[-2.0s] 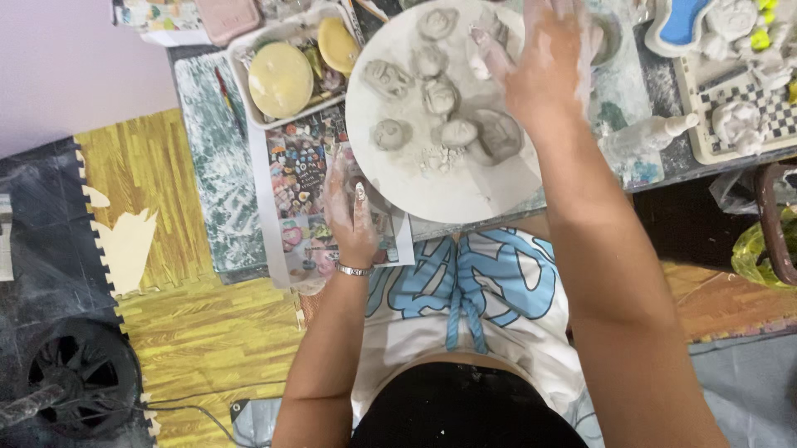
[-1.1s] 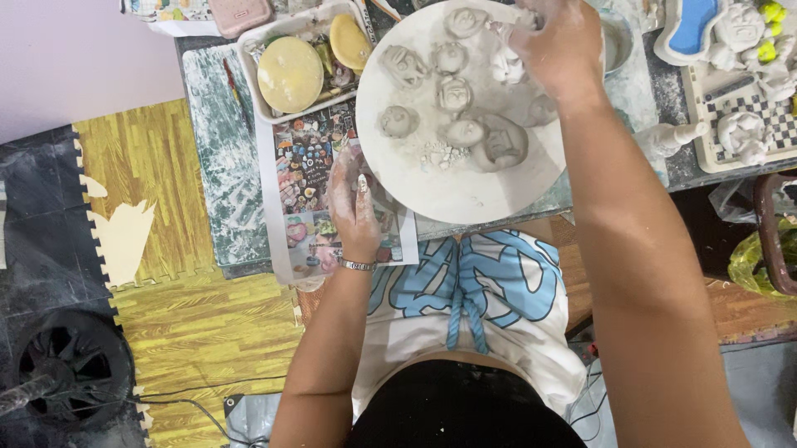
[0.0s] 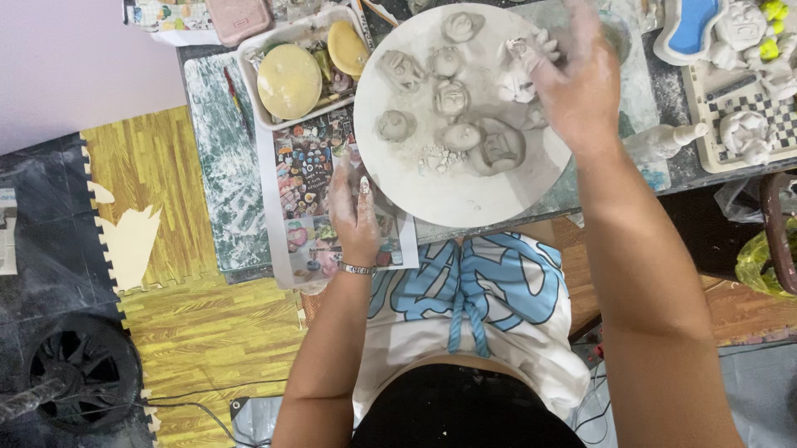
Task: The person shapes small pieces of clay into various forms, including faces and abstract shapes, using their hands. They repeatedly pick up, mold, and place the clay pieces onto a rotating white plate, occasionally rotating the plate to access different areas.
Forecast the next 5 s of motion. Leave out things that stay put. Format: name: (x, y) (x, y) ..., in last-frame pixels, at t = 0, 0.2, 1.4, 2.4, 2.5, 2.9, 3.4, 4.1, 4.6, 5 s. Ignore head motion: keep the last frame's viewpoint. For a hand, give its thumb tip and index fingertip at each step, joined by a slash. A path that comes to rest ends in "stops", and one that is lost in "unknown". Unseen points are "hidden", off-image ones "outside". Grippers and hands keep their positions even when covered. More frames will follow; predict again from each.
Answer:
white sculpted clay figure: (522, 70) (522, 67) (462, 74) (462, 74) (462, 74) (462, 74) (462, 74) (443, 59) (384, 148) (384, 148)
left hand: (366, 187)/(344, 156) (374, 189)/(349, 155) (375, 187)/(352, 151) (359, 190)/(320, 154) (366, 189)/(328, 153) (381, 193)/(351, 154) (380, 191)/(348, 154) (380, 190)/(351, 154) (391, 198)/(357, 161) (330, 198)/(304, 170)
right hand: (529, 56)/outside (526, 52)/outside (513, 98)/(540, 41) (474, 153)/(492, 86) (458, 132)/(465, 73) (451, 94)/(452, 27) (460, 91)/(483, 36) (465, 73)/(445, 12) (557, 93)/(635, 34) (569, 168)/(629, 132)

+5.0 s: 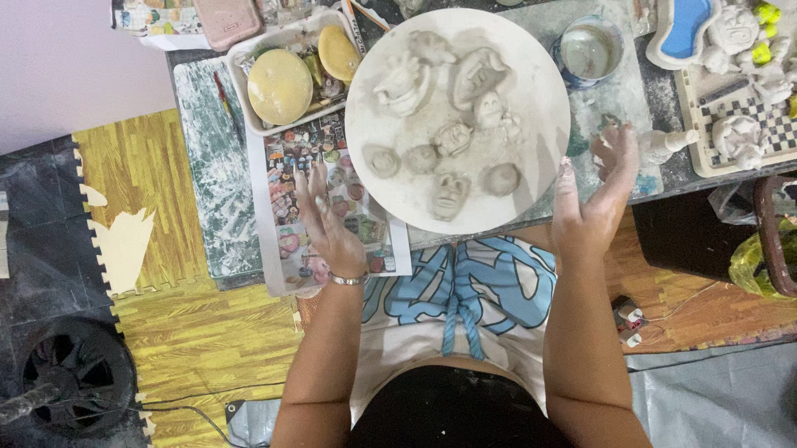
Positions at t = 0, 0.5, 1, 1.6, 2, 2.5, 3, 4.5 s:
left hand: (323, 203)/(297, 175) (346, 180)/(314, 145) (348, 167)/(338, 131) (357, 182)/(363, 149) (404, 213)/(399, 160) (397, 217)/(395, 169) (414, 219)/(404, 175) (393, 207)/(370, 164)
right hand: (563, 172)/(624, 136) (541, 174)/(595, 130) (397, 214)/(399, 163) (414, 212)/(407, 153) (431, 227)/(431, 169) (439, 224)/(444, 173) (435, 211)/(438, 170) (481, 224)/(500, 176)

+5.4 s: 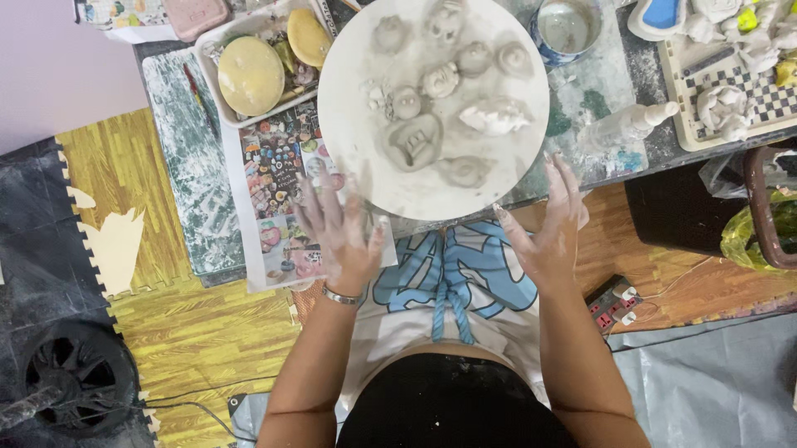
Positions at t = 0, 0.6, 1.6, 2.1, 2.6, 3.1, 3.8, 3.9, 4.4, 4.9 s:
white sculpted clay figure: (494, 117) (494, 117) (502, 54) (505, 57) (503, 63) (453, 62) (451, 55) (451, 60) (381, 120) (381, 120)
left hand: (382, 216)/(350, 175) (375, 204)/(353, 162) (380, 203)/(355, 161) (380, 204)/(356, 159) (380, 205)/(357, 161) (381, 204)/(357, 161) (379, 206)/(357, 162) (379, 206)/(357, 162) (380, 206)/(357, 164) (436, 260)/(417, 212)
right hand: (498, 215)/(553, 165) (516, 127)/(564, 60) (504, 58)/(515, 28) (506, 67)/(527, 12) (513, 72)/(523, 27) (474, 79)/(465, 26) (466, 77)/(475, 23) (466, 86)/(473, 25) (523, 72)/(546, 17) (545, 178)/(566, 144)

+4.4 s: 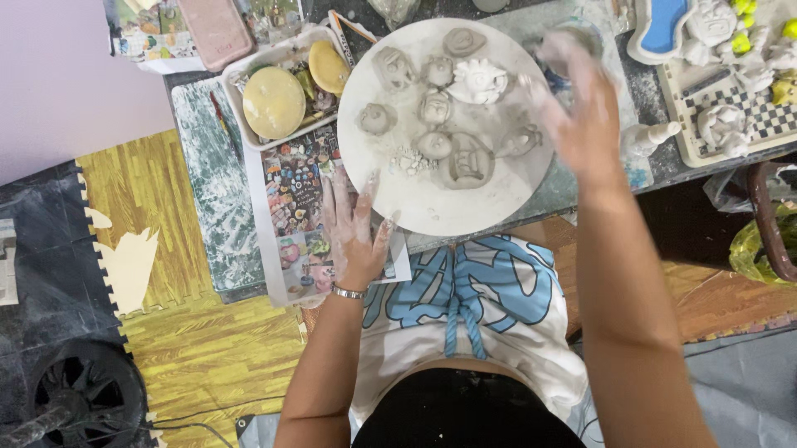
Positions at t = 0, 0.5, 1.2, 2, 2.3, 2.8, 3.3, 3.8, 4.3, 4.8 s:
left hand: (394, 217)/(371, 176) (448, 269)/(429, 222) (343, 201)/(286, 170) (351, 202)/(310, 167) (357, 206)/(322, 163) (364, 206)/(340, 163) (362, 209)/(340, 167) (374, 217)/(340, 168) (373, 222)/(363, 185) (364, 213)/(359, 188)
right hand: (530, 88)/(550, 37) (553, 187)/(573, 155) (521, 207)/(549, 173) (489, 176)/(512, 141) (506, 178)/(536, 141) (450, 214)/(486, 179) (461, 212)/(489, 176) (465, 227)/(488, 185) (466, 231)/(483, 189) (468, 232)/(482, 193)

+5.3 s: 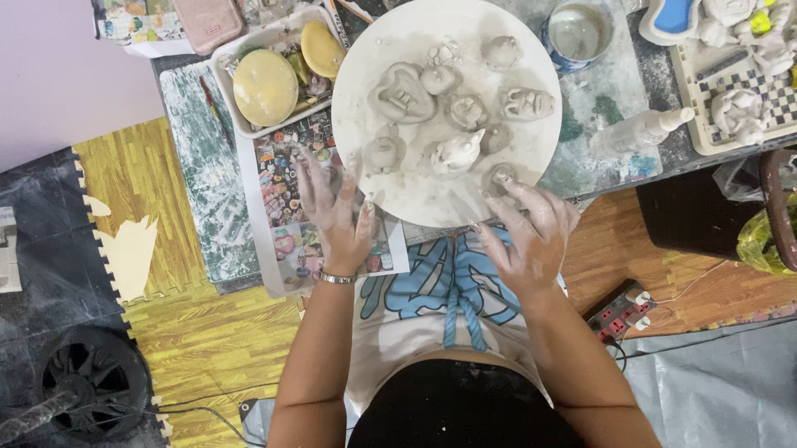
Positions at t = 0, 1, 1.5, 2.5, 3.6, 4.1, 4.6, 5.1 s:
round white turntable plate: (446, 112) (449, 116) (452, 153) (452, 153) (437, 120) (428, 119) (420, 117) (426, 122)
right hand: (473, 224)/(493, 200) (456, 247)/(465, 218) (503, 228)/(536, 207) (438, 194)/(466, 142) (442, 200)/(456, 157) (452, 218)/(482, 173) (483, 202)/(512, 173) (457, 224)/(493, 201)

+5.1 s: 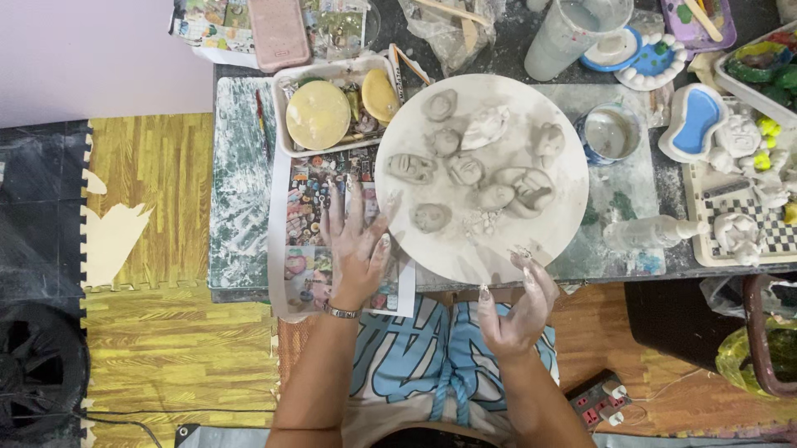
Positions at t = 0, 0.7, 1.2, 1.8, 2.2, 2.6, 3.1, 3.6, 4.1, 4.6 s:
left hand: (388, 238)/(394, 208) (379, 231)/(368, 192) (387, 239)/(383, 203) (398, 236)/(384, 195) (402, 236)/(388, 194) (403, 237)/(390, 192) (396, 237)/(379, 194) (399, 236)/(380, 192) stops
right hand: (484, 275)/(530, 261) (463, 270)/(509, 223) (474, 288)/(503, 242) (480, 275)/(503, 222) (489, 265)/(515, 217) (496, 257)/(535, 222) (494, 258)/(513, 221) (467, 272)/(495, 216) (465, 268)/(479, 225) (463, 258)/(479, 226)

